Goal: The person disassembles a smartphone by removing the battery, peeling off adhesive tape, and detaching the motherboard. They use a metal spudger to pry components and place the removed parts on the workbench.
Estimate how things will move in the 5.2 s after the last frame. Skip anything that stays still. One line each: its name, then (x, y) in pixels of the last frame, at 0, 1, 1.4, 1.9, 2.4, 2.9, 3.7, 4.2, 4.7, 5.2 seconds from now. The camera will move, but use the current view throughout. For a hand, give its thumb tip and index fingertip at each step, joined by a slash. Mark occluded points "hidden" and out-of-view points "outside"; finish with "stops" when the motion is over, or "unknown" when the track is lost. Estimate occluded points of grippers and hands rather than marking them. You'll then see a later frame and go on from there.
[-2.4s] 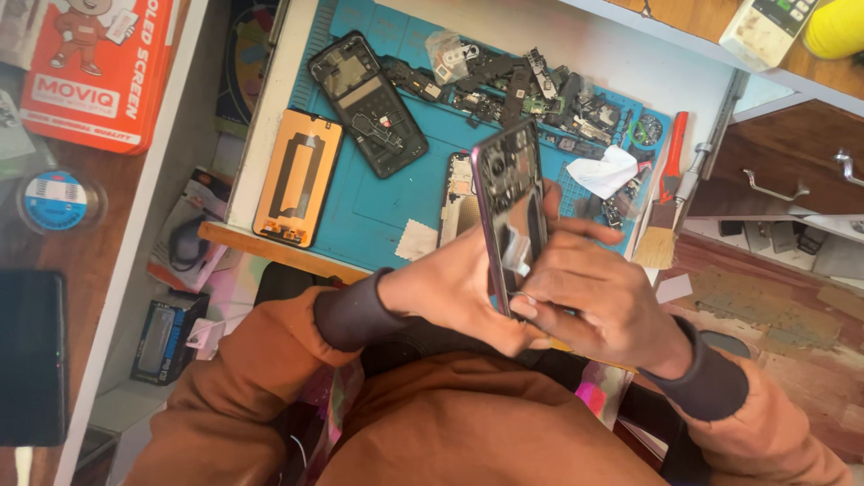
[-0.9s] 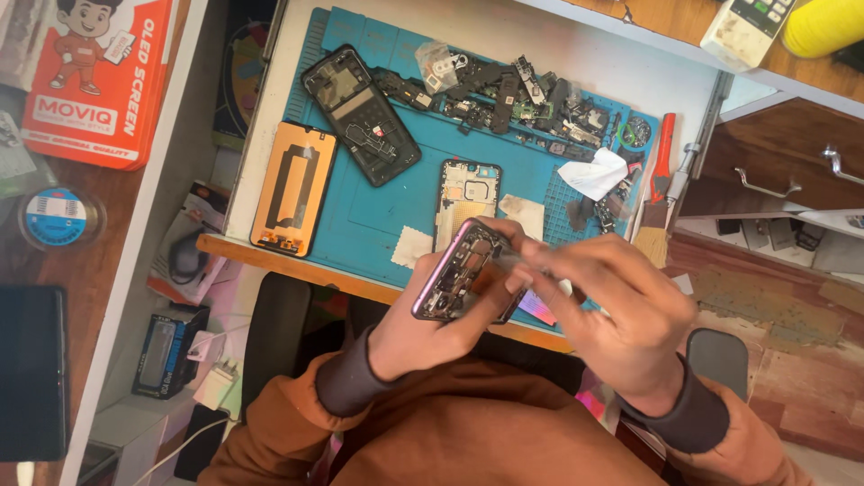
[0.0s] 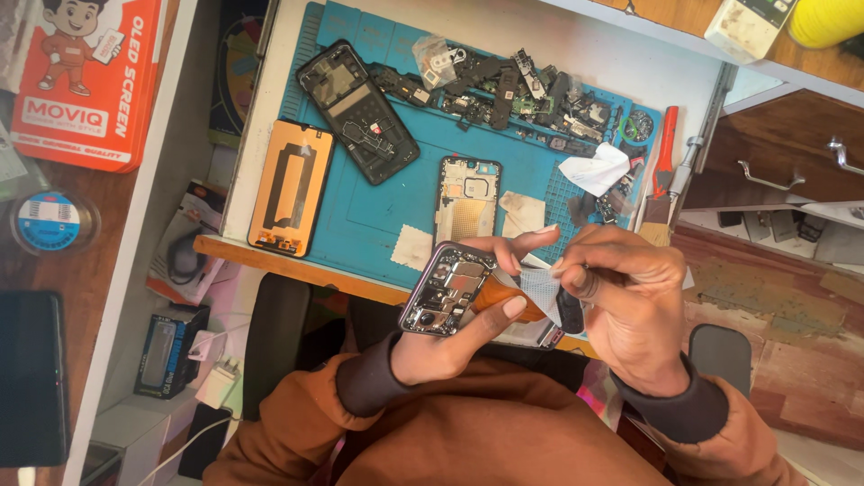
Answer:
purple-edged smartphone chassis: (479, 297) (477, 289) (481, 290) (479, 295) (456, 280) (432, 264) (460, 252) (519, 245) (535, 238) (535, 240)
translucent battery adhesive film: (551, 294) (559, 283) (564, 279) (570, 273) (735, 209) (656, 128) (607, 152) stops
phone motherboard with camera: (447, 290) (436, 280) (431, 282) (422, 294) (400, 288) (381, 263) (431, 196) (512, 186) (537, 184) (539, 191)
left hand: (520, 303)/(516, 275) (507, 293)/(506, 256) (506, 294)/(490, 253) (503, 295)/(476, 262) (474, 272)/(444, 244) (453, 258)/(425, 220) (382, 191)/(462, 152) (455, 161)/(527, 156) (522, 224)/(524, 210) (508, 219)/(524, 198)
right hand: (566, 279)/(569, 261) (596, 254)/(595, 257) (604, 237)/(595, 241) (614, 225)/(608, 232) (755, 190)/(750, 188) (676, 158)/(663, 146) (668, 195)/(675, 167) (562, 279)/(550, 232) (552, 277)/(563, 238) (544, 276)/(570, 242)

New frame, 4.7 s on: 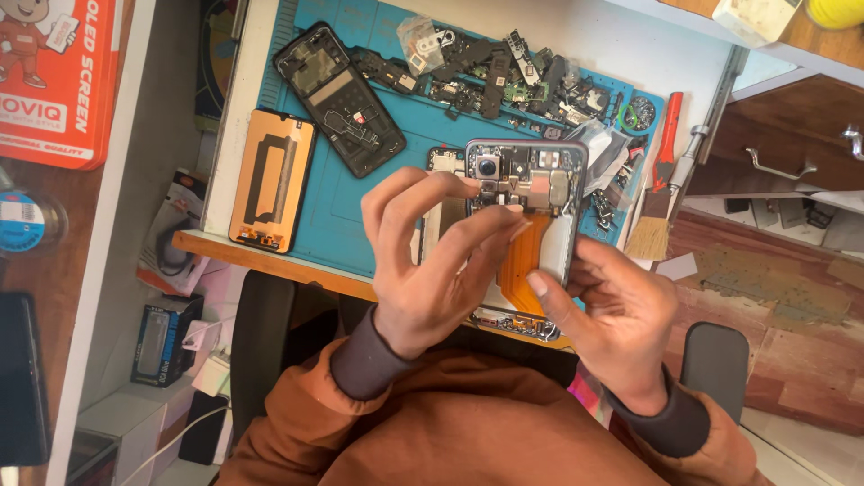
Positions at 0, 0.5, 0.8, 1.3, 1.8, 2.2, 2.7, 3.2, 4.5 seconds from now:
left hand: (507, 224)/(506, 212) (494, 218)/(508, 198) (493, 222)/(502, 207) (493, 222)/(510, 204) (524, 233)/(520, 215) (498, 214)/(516, 192) (512, 215)/(524, 193) (517, 246)/(531, 209) (516, 262)/(532, 227)
right hand: (540, 278)/(553, 237) (531, 276)/(559, 242) (528, 280)/(563, 250) (527, 281)/(560, 251) (535, 281)/(562, 238) (531, 278)/(556, 239) (534, 275)/(560, 231) (536, 278)/(556, 227) (552, 256)/(561, 239)

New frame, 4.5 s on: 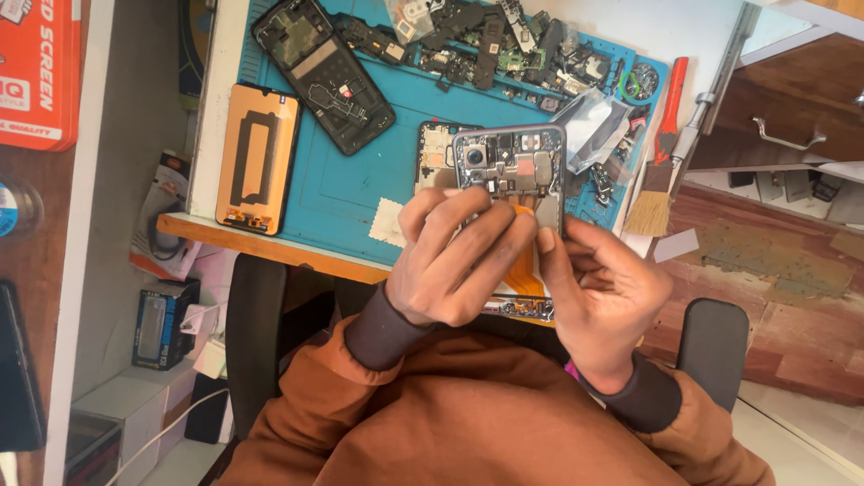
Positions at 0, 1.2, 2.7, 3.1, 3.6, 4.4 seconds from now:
purple-edged smartphone chassis: (513, 216) (520, 215) (517, 242) (533, 250) stops
phone motherboard with camera: (509, 162) (522, 164) (529, 187) (546, 195) (553, 197) (547, 187)
left hand: (506, 245)/(521, 208) (509, 241)/(522, 207) (480, 187)/(542, 156) (495, 203)/(562, 164) (496, 201)/(568, 159) (478, 187)/(559, 148)
right hand: (545, 238)/(554, 220) (559, 226)/(561, 222) (545, 222)/(538, 223) (568, 242)/(554, 240) (572, 248)/(555, 251) (567, 252)/(549, 258)

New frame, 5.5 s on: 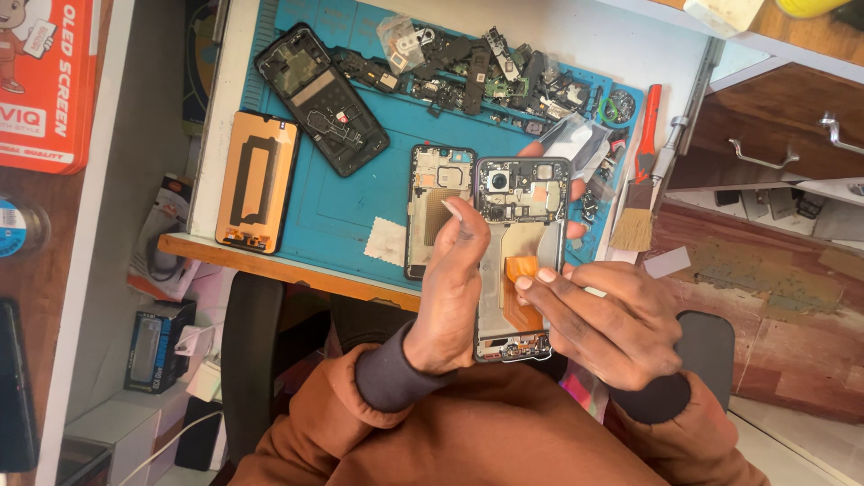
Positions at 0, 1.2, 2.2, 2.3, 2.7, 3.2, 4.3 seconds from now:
purple-edged smartphone chassis: (520, 257) (509, 254) (537, 234) (545, 232) (544, 232) (535, 238) (519, 239)
phone motherboard with camera: (522, 190) (517, 196) (535, 187) (545, 183) (541, 182) (532, 188) (516, 189)
left hand: (450, 187)/(532, 151) (485, 202)/(527, 176) (542, 194)/(553, 151) (552, 193)/(563, 157) (551, 195)/(557, 150) (543, 206)/(551, 149) (525, 216)/(530, 142)
right hand: (557, 294)/(530, 281) (540, 249)/(531, 232) (560, 245)/(551, 247) (566, 244)/(561, 243) (577, 266)/(565, 250) (558, 278)/(562, 271) (540, 296)/(559, 249)

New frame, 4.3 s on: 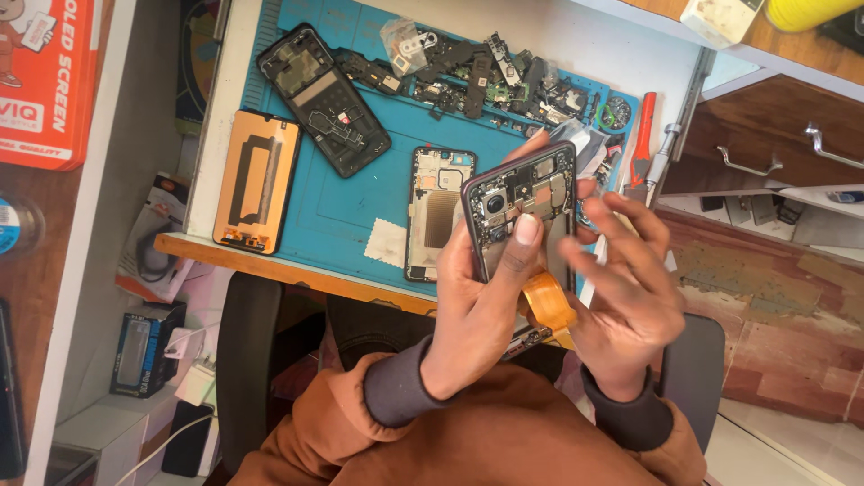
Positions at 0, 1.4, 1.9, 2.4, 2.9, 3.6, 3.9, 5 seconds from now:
purple-edged smartphone chassis: (524, 240) (527, 248) (517, 244) (507, 232) (519, 230) (507, 215) (511, 211) (498, 211)
phone motherboard with camera: (521, 190) (520, 192) (502, 179) (506, 171) (519, 168) (501, 148) (514, 145) (496, 144)
left hand: (531, 217)/(535, 145) (528, 217)/(535, 150) (509, 197)/(517, 139) (509, 200)/(514, 136) (517, 223)/(541, 228) (494, 209)/(529, 194) (503, 215)/(523, 190) (489, 204)/(528, 191)
right hand: (543, 296)/(562, 251) (547, 331)/(543, 292) (557, 329)/(554, 305) (525, 282)/(549, 245) (530, 267)/(532, 255) (519, 277)/(530, 266) (531, 262)/(531, 236) (512, 278)/(535, 274)

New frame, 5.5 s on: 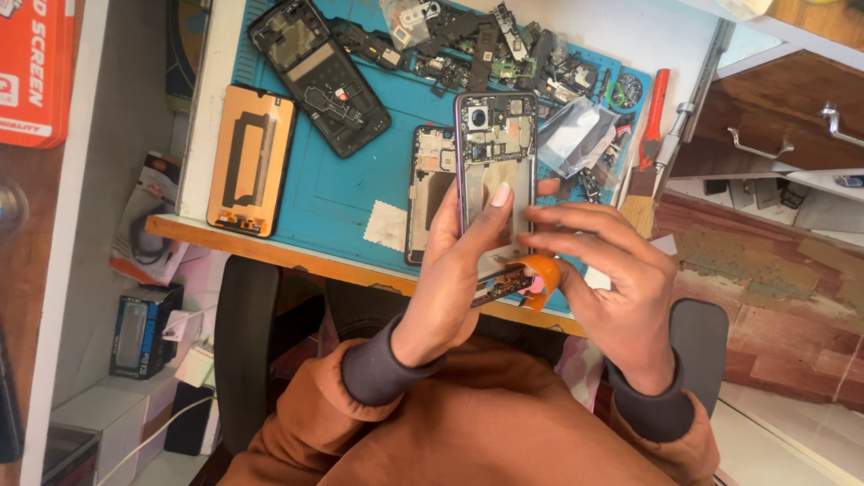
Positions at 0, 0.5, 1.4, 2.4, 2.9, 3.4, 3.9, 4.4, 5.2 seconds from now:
purple-edged smartphone chassis: (495, 196) (494, 220) (507, 237) (535, 215) (551, 187) (550, 188) (545, 195) (528, 206) (520, 223)
phone motherboard with camera: (497, 128) (503, 154) (520, 192) (544, 201) (537, 204) (544, 200) (539, 197) (524, 195) (498, 187)
left hand: (500, 192)/(517, 161) (493, 233)/(524, 198) (516, 232)/(508, 169) (531, 211)/(512, 174) (506, 184)/(494, 149) (537, 235)/(502, 186) (528, 227)/(521, 169) (533, 203)/(520, 182) (500, 184)/(502, 165)
right hand: (550, 261)/(530, 233) (574, 249)/(585, 179) (535, 264)/(540, 210) (550, 235)/(572, 206) (565, 221)/(586, 179) (570, 219)/(584, 173) (566, 220)/(573, 174) (552, 235)/(563, 186) (545, 244)/(555, 201)

